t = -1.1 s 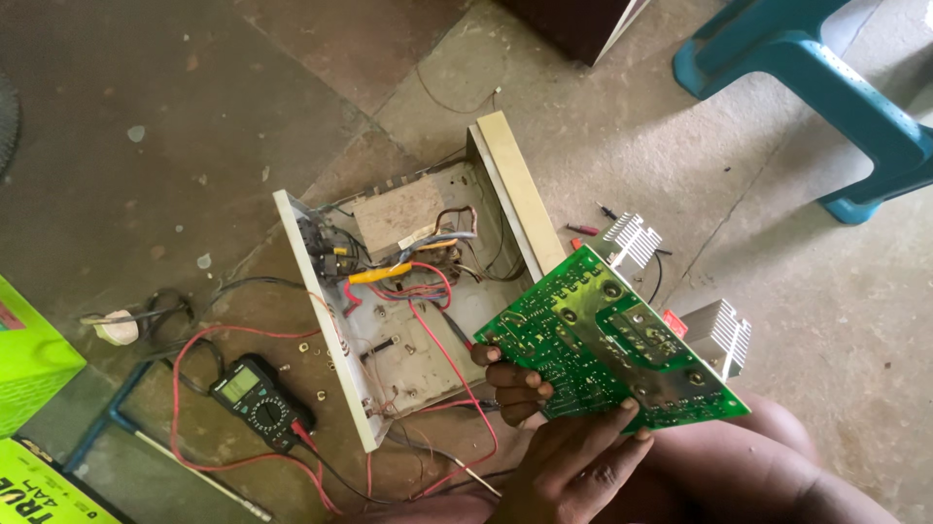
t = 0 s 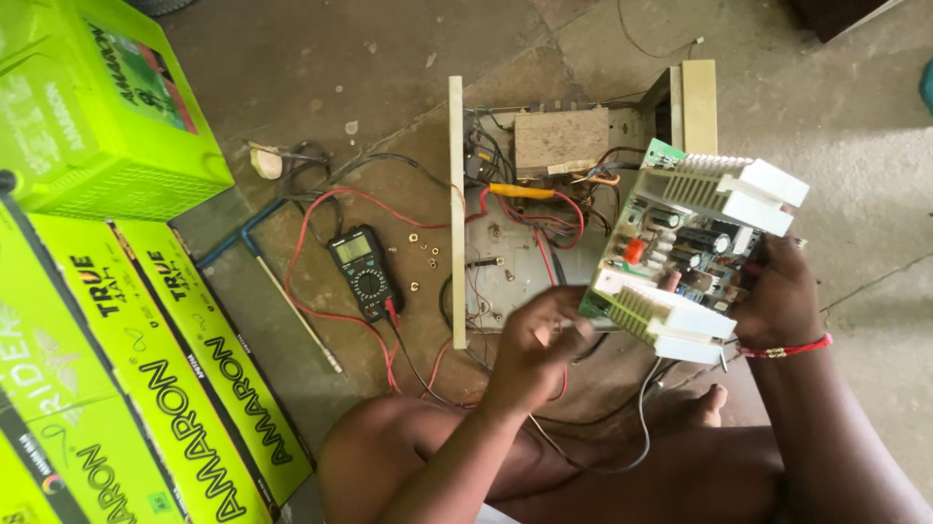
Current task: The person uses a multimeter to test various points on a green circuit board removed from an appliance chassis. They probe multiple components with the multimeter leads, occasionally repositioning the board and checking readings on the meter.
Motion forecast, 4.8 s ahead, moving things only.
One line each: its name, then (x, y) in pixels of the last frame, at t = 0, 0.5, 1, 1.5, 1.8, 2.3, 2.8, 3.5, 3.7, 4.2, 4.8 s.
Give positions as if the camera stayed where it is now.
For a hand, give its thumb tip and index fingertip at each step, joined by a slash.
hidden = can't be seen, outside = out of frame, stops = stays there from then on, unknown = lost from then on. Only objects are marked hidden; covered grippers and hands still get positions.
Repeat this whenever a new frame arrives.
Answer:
green circuit board with heat sinks: (691, 250) (737, 270) (665, 314) (666, 297) (678, 280) (827, 267) (854, 265) (593, 348) (572, 341) (572, 336) (597, 308)
red multimeter probe with lead: (558, 269) (558, 269) (558, 269) (558, 269) (558, 269) (565, 298) (546, 348) (650, 387) stops
left hand: (585, 328)/(592, 300) (532, 312)/(535, 308) (568, 347)/(572, 335) (584, 333)/(597, 325) (612, 351)/(610, 346) (608, 360)/(612, 351) outside (517, 355)/(546, 343) (501, 339)/(530, 331) (508, 337)/(538, 328) (535, 323)/(557, 323)
right hand: (775, 223)/(727, 206) (843, 232)/(828, 232) (728, 271)/(728, 254) (731, 249)/(723, 239) (764, 239)/(726, 225) (909, 249)/(877, 221) outside/(892, 217) (664, 306)/(645, 299) (635, 303)/(624, 298) (630, 285)/(616, 279) (596, 310)/(596, 279)

